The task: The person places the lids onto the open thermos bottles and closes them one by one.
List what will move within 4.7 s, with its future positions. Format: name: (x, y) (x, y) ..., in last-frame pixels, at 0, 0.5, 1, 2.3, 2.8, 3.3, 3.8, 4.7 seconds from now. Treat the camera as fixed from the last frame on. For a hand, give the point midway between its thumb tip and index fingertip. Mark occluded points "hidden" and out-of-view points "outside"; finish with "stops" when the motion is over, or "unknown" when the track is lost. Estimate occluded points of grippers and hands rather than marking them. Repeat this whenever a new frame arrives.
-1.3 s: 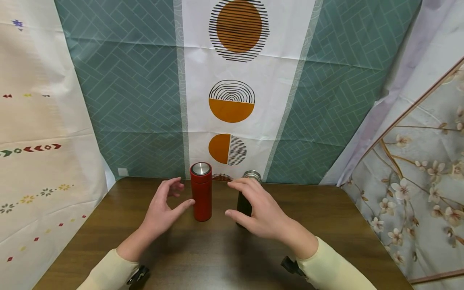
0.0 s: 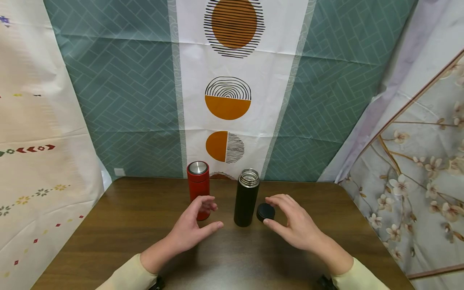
black thermos bottle: (246, 200) (246, 200) (246, 200) (246, 198) (246, 199) (243, 201) (240, 208) (234, 225)
left hand: (217, 212) (230, 208) (237, 201) (248, 196) (248, 196) (245, 199) (242, 207) (237, 227)

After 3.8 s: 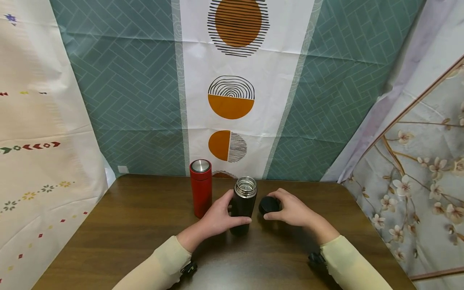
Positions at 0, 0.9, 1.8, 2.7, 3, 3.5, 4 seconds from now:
black thermos bottle: (243, 207) (237, 224) (238, 236) stops
black thermos lid: (270, 206) (266, 211) (267, 208) (257, 208) (253, 209) (247, 211) (244, 212)
left hand: (245, 206) (239, 225) (241, 239) stops
right hand: (263, 208) (260, 214) (262, 211) (252, 213) (248, 215) (243, 216) (239, 218)

